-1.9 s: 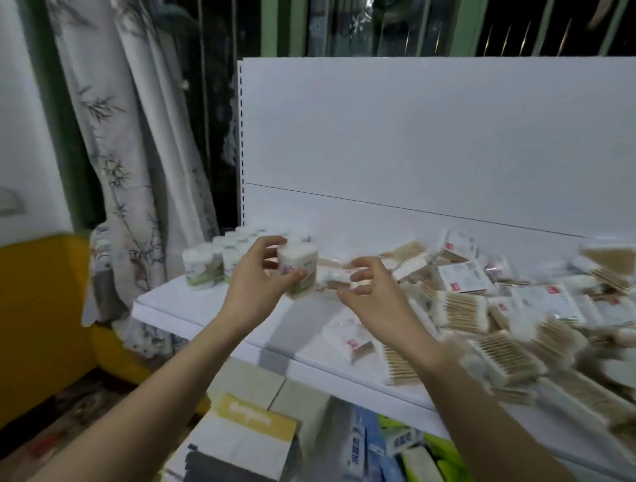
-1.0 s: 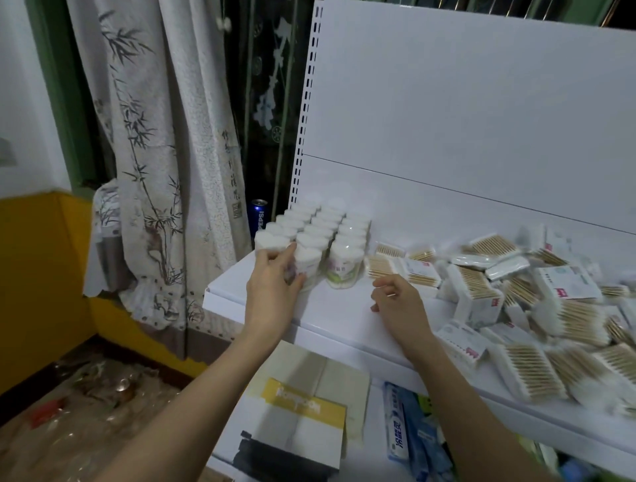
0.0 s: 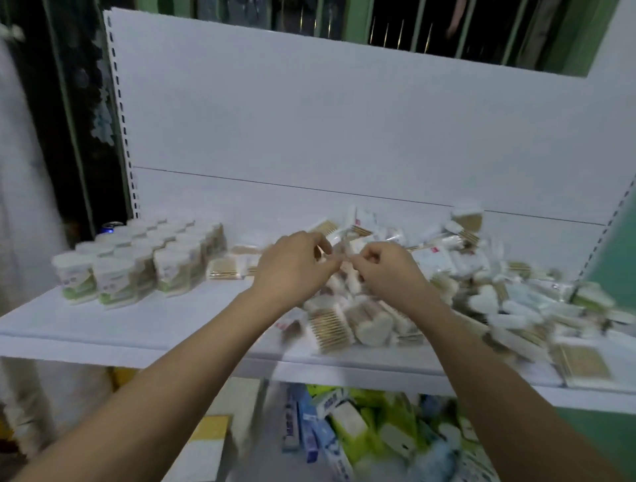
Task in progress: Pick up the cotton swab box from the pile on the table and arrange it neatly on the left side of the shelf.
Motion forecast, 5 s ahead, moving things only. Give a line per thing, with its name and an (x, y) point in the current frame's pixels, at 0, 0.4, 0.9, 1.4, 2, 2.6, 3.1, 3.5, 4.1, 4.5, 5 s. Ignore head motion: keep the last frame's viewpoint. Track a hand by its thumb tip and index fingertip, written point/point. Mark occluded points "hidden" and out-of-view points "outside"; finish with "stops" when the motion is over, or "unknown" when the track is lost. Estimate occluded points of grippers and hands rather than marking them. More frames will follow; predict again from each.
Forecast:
heart-shaped cotton swab box: hidden (462, 288) (432, 267) (403, 272) (243, 269) (153, 279) (147, 279) stops
flat cotton swab packet: (229, 250) (229, 250) (229, 250) (229, 250) (229, 250) (229, 250) (234, 251) (238, 252) (247, 241) (255, 252) (245, 222)
left hand: (343, 251)/(333, 252) (471, 290)/(459, 266) (454, 267)/(426, 256) (403, 237)/(403, 262) (245, 267)/(227, 243) (144, 291)/(137, 274) (199, 269)/(205, 253) (239, 277)/(233, 267) (227, 235)/(228, 231) (257, 242)/(239, 255) (247, 202)/(239, 222)
right hand: (355, 256)/(362, 273) (515, 277)/(517, 286) (484, 279)/(481, 275) (408, 290)/(408, 251) (230, 298)/(250, 255) (145, 298)/(165, 267) (214, 262)/(212, 251) (247, 276)/(247, 261) (270, 274)/(262, 252) (271, 270)/(263, 251) (267, 276)/(268, 252)

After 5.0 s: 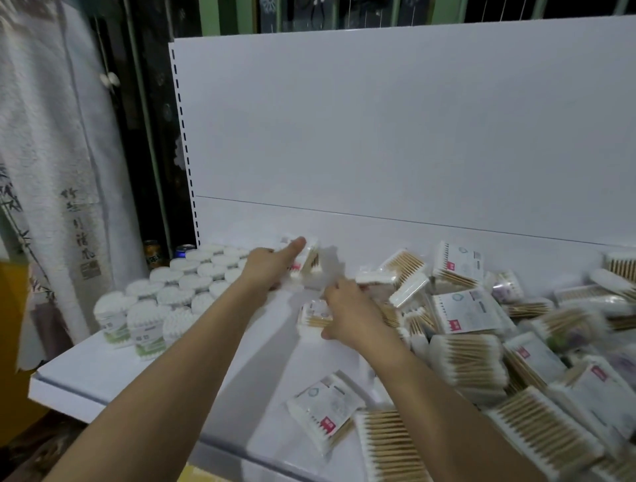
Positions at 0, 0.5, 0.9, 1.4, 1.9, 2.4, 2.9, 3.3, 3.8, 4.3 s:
heart-shaped cotton swab box: hidden (571, 334) (571, 334) (574, 327) (577, 321) (590, 272) (418, 246) (302, 245) (293, 267) (289, 272)
flat cotton swab packet: (301, 258) (333, 323) (336, 328) hidden hidden hidden hidden (324, 308) stops
flat cotton swab packet: (316, 316) (320, 339) stops
left hand: (301, 238)/(292, 261) (345, 298)/(324, 317) (354, 344)/(313, 275) (489, 323)/(486, 316) (587, 330)/(560, 294) (597, 276)/(583, 262) (427, 249)/(419, 205) (298, 244)/(303, 215) (293, 267)/(294, 248) (309, 261)/(303, 241)
right hand: (323, 329)/(326, 297) (334, 277)/(328, 266) (368, 310)/(356, 306) (559, 343)/(570, 371) outside outside (417, 279)/(437, 241) (299, 265)/(312, 239) (311, 272)/(310, 275) (316, 251)/(312, 258)

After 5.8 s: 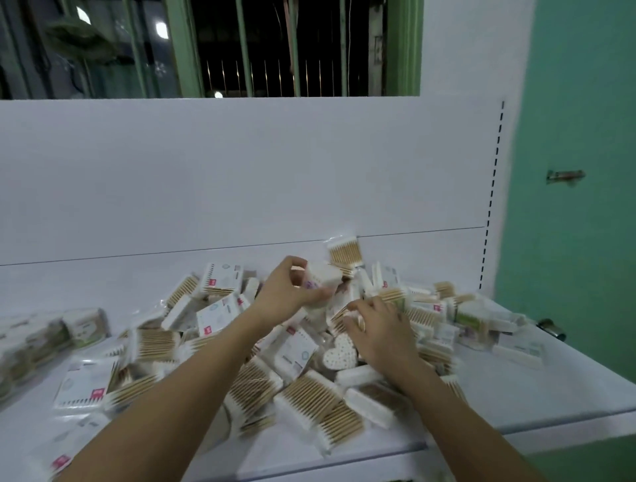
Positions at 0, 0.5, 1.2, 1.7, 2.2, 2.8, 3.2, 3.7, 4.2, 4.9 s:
heart-shaped cotton swab box: (320, 283) (272, 281) (71, 298) (67, 340) (69, 336) (69, 336) (69, 336) hidden hidden hidden
heart-shaped cotton swab box: hidden hidden hidden hidden hidden hidden hidden hidden (391, 292) (409, 262)
flat cotton swab packet: (452, 391) (452, 391) (452, 391) (452, 391) (452, 391) (452, 391) (444, 399) (467, 376) (476, 402) (476, 402)
flat cotton swab packet: (381, 341) (381, 341) (381, 341) (381, 341) (381, 341) (381, 341) (381, 341) (396, 336) stops
left hand: (330, 291)/(310, 270) (245, 251)/(261, 267) (64, 308)/(67, 281) (67, 344)/(73, 315) (85, 304)/(92, 279) (334, 406)/(333, 374) (415, 422)/(419, 383) (414, 399)/(401, 363) (403, 298)/(391, 279) (394, 250)/(407, 254)
right hand: (346, 315)/(349, 310) (283, 287)/(278, 282) (49, 317)/(80, 296) (67, 352)/(77, 348) (97, 276)/(97, 283) (344, 339)/(341, 340) (435, 434)/(440, 375) (482, 388)/(488, 360) (472, 317)/(476, 324) (447, 263)/(445, 256)

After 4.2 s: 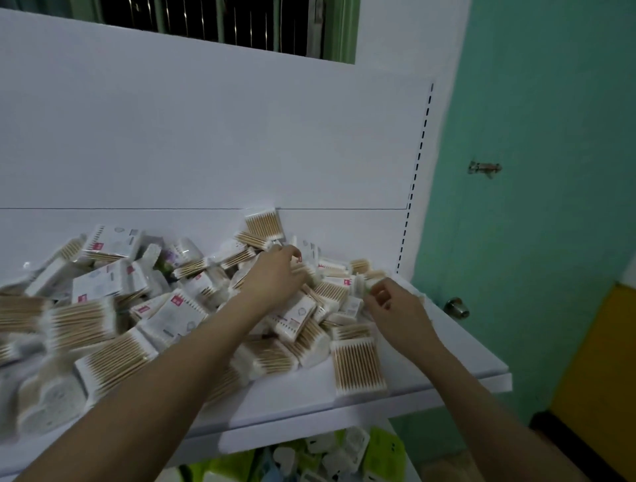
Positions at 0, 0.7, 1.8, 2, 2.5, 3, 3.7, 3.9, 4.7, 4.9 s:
heart-shaped cotton swab box: (296, 266) (303, 236) outside outside outside hidden hidden hidden hidden hidden
heart-shaped cotton swab box: (352, 333) (352, 333) (352, 333) (352, 333) (352, 333) (352, 333) (352, 333) (352, 333) (383, 333) (401, 327)
left hand: (306, 272)/(299, 253) (290, 222)/(304, 227) outside outside outside outside (269, 357)/(267, 361) (318, 347)/(316, 347) (327, 345)/(318, 316) (328, 347)/(319, 318)
right hand: (365, 293)/(368, 300) (339, 239)/(342, 232) (2, 320)/(15, 340) outside outside outside (316, 353)/(321, 376) (378, 342)/(377, 354) (380, 332)/(383, 313) (406, 316)/(402, 306)

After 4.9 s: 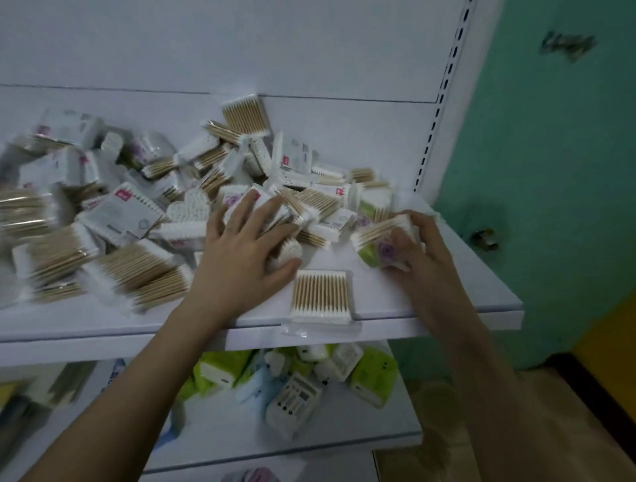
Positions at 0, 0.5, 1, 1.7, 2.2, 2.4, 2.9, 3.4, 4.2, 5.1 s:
heart-shaped cotton swab box: (384, 242) (405, 227) (132, 211) outside outside outside outside stops
heart-shaped cotton swab box: (374, 204) (374, 204) (374, 204) (374, 204) (374, 204) (374, 204) (374, 204) (374, 204) hidden (373, 176)
left hand: (294, 259)/(291, 228) (297, 237)/(287, 198) (23, 248)/(47, 246) outside outside outside outside outside (250, 195)/(261, 183) (306, 170)/(312, 162)
right hand: (391, 230)/(392, 218) (416, 194)/(411, 193) (73, 198)/(128, 157) outside outside outside outside outside (338, 203)/(336, 210) (381, 164)/(385, 151)

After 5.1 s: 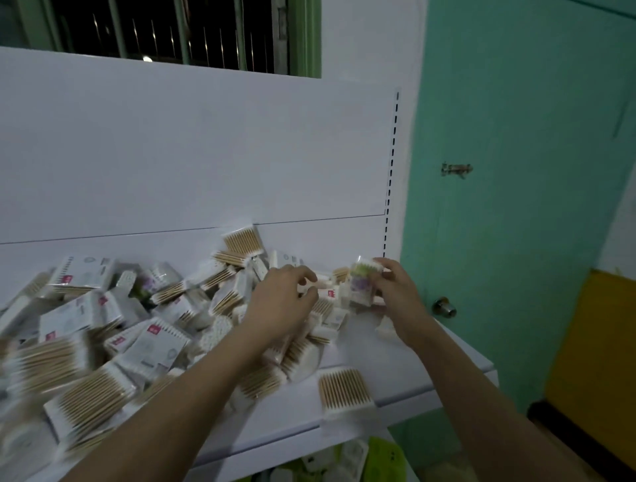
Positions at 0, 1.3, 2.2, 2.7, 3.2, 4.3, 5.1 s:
heart-shaped cotton swab box: (363, 281) outside outside outside stops
heart-shaped cotton swab box: hidden hidden hidden hidden hidden (247, 319) (246, 280)
left hand: (316, 285)/(316, 278) outside outside outside outside (194, 391)/(196, 363) (192, 392)/(195, 361)
right hand: (368, 273)/(368, 262) outside outside outside (83, 380)/(87, 402) (233, 326)/(250, 306) (235, 272)/(257, 255)

